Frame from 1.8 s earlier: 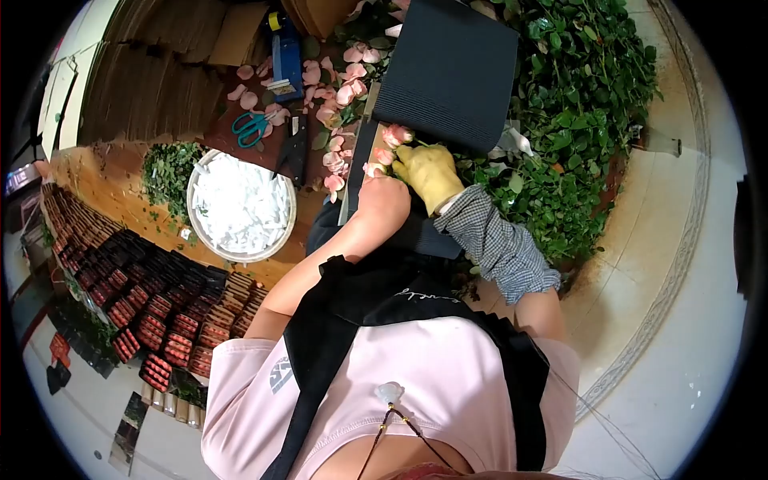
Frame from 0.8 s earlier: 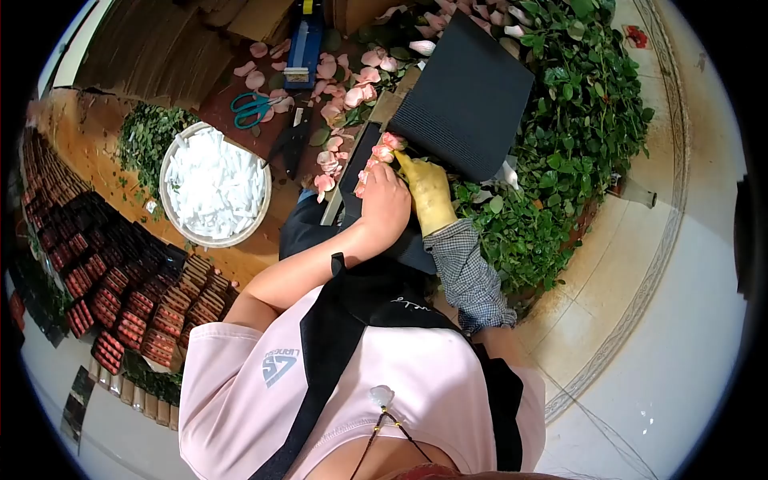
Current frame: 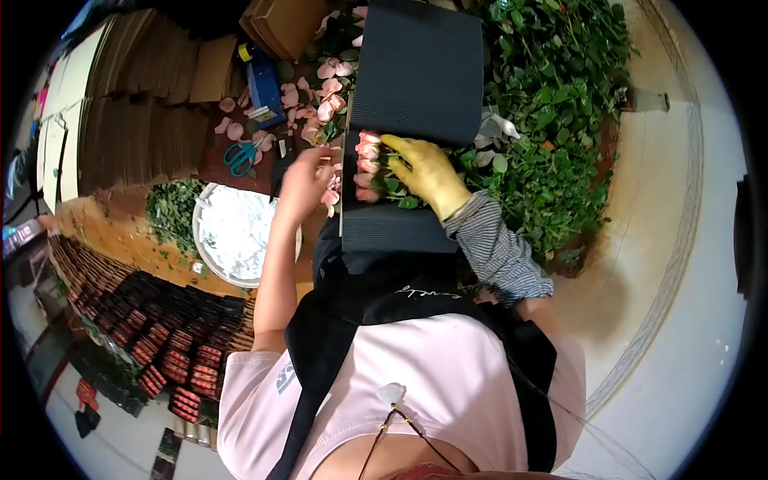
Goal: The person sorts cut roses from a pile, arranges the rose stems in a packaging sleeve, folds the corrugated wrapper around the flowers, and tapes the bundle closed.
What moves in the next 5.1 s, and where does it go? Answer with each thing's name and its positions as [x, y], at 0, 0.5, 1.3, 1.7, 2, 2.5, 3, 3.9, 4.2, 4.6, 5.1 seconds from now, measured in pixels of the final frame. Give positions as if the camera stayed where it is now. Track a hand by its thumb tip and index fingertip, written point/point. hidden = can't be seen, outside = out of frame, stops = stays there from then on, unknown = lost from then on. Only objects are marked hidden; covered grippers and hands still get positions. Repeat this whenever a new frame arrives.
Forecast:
black corrugated wrapper: [414, 126] [414, 126] [414, 126] [414, 126] [414, 126] [414, 126] [414, 126] [413, 180] [401, 188] [403, 192] [394, 199]
small brown cardboard piece: hidden hidden hidden hidden hidden hidden hidden hidden [209, 68] [212, 61] [278, 164]
left hand: [329, 163]/[330, 152] [350, 169]/[342, 170] [390, 200]/[376, 197] [392, 182]/[376, 171] [391, 183]/[379, 178] [396, 185]/[383, 175] [397, 188]/[382, 175] [355, 203]/[357, 181] [249, 141]/[240, 130] [226, 78]/[202, 77] [270, 163]/[277, 150]
right hand: [392, 160]/[387, 137] [384, 191]/[384, 189] [390, 181]/[387, 175] [388, 160]/[382, 150] [386, 153]/[391, 153] [387, 149]/[385, 138] [411, 150]/[397, 127] [401, 166]/[383, 141] [395, 188]/[381, 153] [394, 193]/[380, 153] [386, 190]/[378, 154]

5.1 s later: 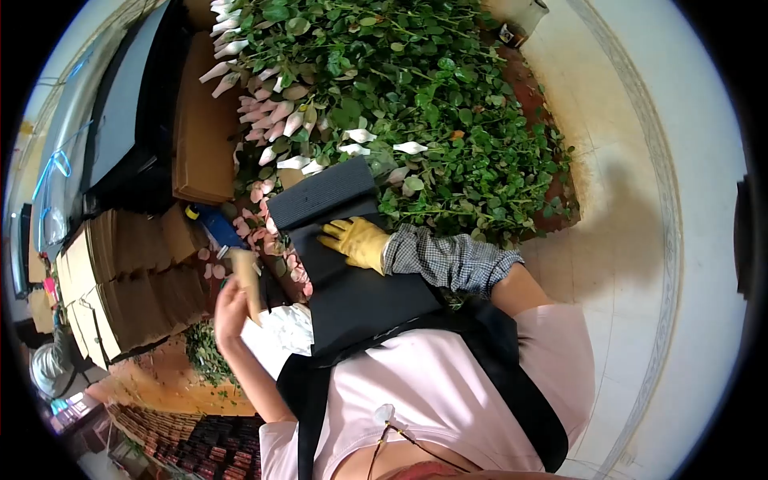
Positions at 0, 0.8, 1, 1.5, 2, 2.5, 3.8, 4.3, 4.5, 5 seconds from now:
black corrugated wrapper: [354, 264] [341, 248] [334, 234] [338, 224] [341, 234] stops
small brown cardboard piece: [246, 283] [328, 248] [327, 249] [328, 239] stops
long-stemmed rose: hidden hidden hidden hidden [377, 19] [410, 11] [384, 29] [404, 13] [418, 39] [454, 146]
left hand: [244, 285]/[246, 273] [342, 292]/[355, 295] [366, 300]/[357, 288] [335, 262]/[325, 268] [338, 264]/[330, 266] [338, 261]/[330, 266] stops
right hand: [343, 261]/[321, 237] [331, 251]/[314, 233] [327, 249]/[314, 233] [334, 257]/[320, 236] [378, 26]/[392, 11] [431, 21]/[426, 13] [375, 33]/[378, 23] [419, 14]/outside [433, 34]/[421, 18] [450, 135]/[451, 118]

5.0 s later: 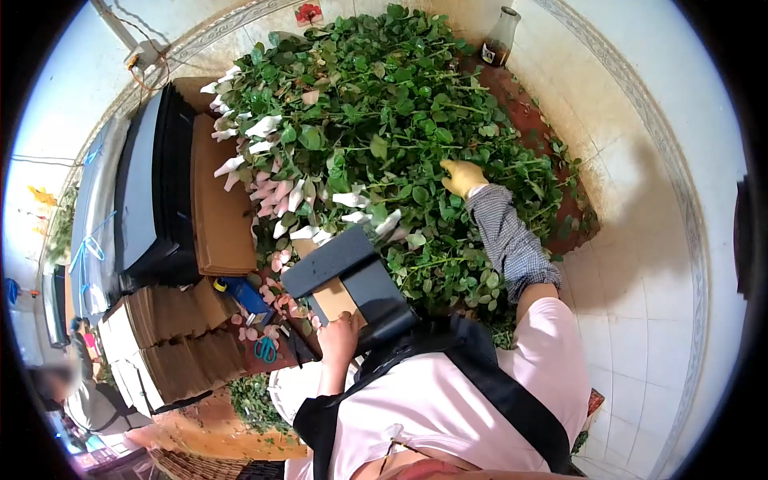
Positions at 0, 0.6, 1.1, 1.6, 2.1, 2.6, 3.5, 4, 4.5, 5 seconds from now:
long-stemmed rose: hidden [360, 93] [440, 186] [446, 189] [428, 193] [439, 285] [441, 291] [418, 297] [429, 293] hidden
long-stemmed rose: hidden hidden hidden hidden hidden hidden [456, 169] [422, 276] [423, 283] [417, 285]
right hand: [444, 182]/[443, 163] [357, 97]/[347, 85] [420, 194]/[412, 184] [446, 189]/[438, 179] [445, 184]/[432, 172] [427, 289]/[417, 279] [478, 180]/[470, 161] [439, 266]/[428, 265] [417, 218]/[413, 198] [353, 124]/[349, 118]

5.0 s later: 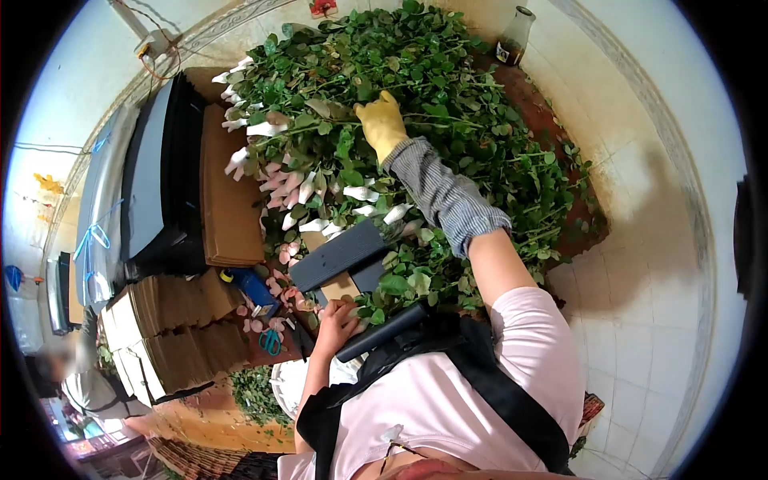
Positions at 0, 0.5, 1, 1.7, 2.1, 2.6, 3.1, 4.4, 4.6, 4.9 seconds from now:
long-stemmed rose: [382, 120] [457, 132] hidden hidden hidden hidden hidden hidden hidden hidden
long-stemmed rose: hidden hidden hidden [383, 156] [428, 247] [432, 269] [427, 270] [423, 275] [424, 272] hidden
long-stemmed rose: hidden hidden hidden hidden hidden hidden hidden [290, 138] [349, 154] [419, 269]
right hand: [367, 118]/[363, 112] [481, 117]/[469, 99] [378, 118]/[367, 95] [410, 146]/[398, 140] [459, 242]/[456, 242] [452, 247]/[444, 234] [389, 141]/[383, 126] [302, 127]/[294, 129] [402, 152]/[384, 143] [440, 262]/[442, 264]

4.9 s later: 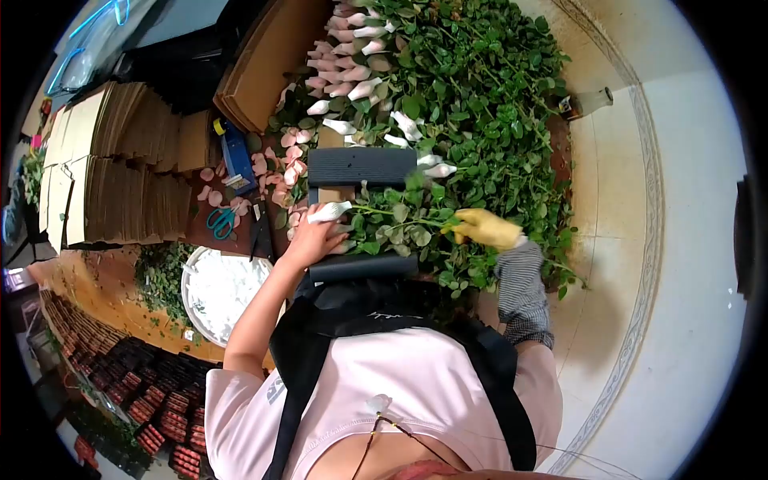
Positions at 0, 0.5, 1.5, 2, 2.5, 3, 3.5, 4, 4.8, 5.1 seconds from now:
small brown cardboard piece: [336, 199] [335, 201] hidden hidden hidden hidden hidden hidden [323, 215] [323, 215]
long-stemmed rose: hidden hidden hidden [494, 13] [456, 184] [434, 226] hidden hidden hidden hidden
bunch of leafy pink roses: hidden hidden hidden hidden hidden hidden [421, 244] [402, 231] stops
white mesh bud sleeve: hidden hidden hidden hidden hidden hidden [327, 250] [317, 233] hidden hidden
white mesh bud sleeve: hidden hidden hidden hidden hidden hidden hidden [334, 228] [271, 218] hidden
left hand: [342, 238]/[340, 217] [343, 231]/[347, 203] [343, 236]/[346, 210] [345, 236]/[346, 210] [342, 238]/[341, 210] [337, 237]/[339, 210] [326, 238]/[313, 248] [297, 224]/[300, 233] [255, 210]/[266, 214] [316, 213]/[307, 222]
right hand: [456, 227]/[454, 230] [448, 223]/[447, 224] [469, 52]/[475, 35] [489, 9]/[487, 5] [521, 195]/[516, 185] [461, 229]/[459, 223] [366, 251]/[357, 236] [356, 241]/[360, 238] [349, 233]/[354, 226] [360, 216]/[363, 214]

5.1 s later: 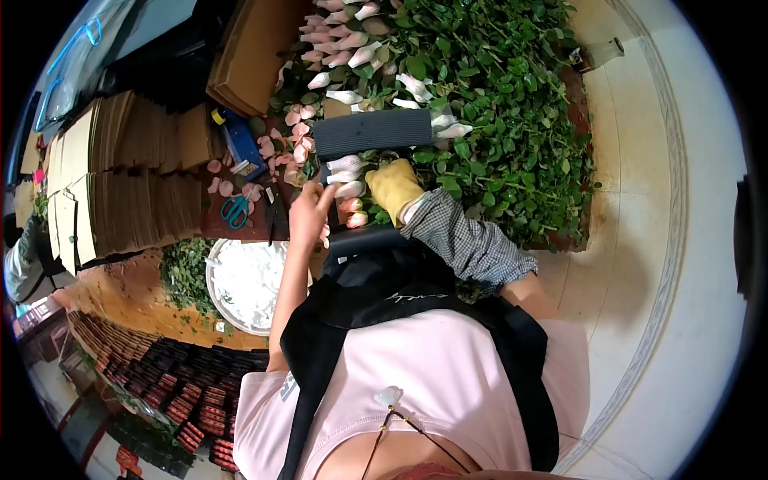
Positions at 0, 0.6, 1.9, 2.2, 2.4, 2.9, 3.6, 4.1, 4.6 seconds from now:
bunch of leafy pink roses: [420, 192] [423, 188] [423, 185] [422, 187] [422, 174] [419, 178] [409, 190] [407, 191] [410, 180]
white mesh bud sleeve: [344, 163] [344, 163] [353, 164] [288, 219] hidden hidden hidden hidden hidden
left hand: [329, 188]/[321, 198] [329, 179]/[319, 180] [353, 174]/[343, 182] [287, 227]/[285, 238] [229, 287]/[220, 289] [269, 231]/[267, 224] [329, 200]/[331, 185] [327, 206]/[329, 188] [364, 226]/[357, 223]
right hand: [376, 186]/[379, 184] [379, 177]/[381, 175] [380, 169]/[382, 168] [377, 164]/[386, 167] [373, 166]/[381, 162] [380, 172]/[378, 163] [368, 220]/[370, 204] [359, 225]/[367, 207] [362, 183]/[366, 172]

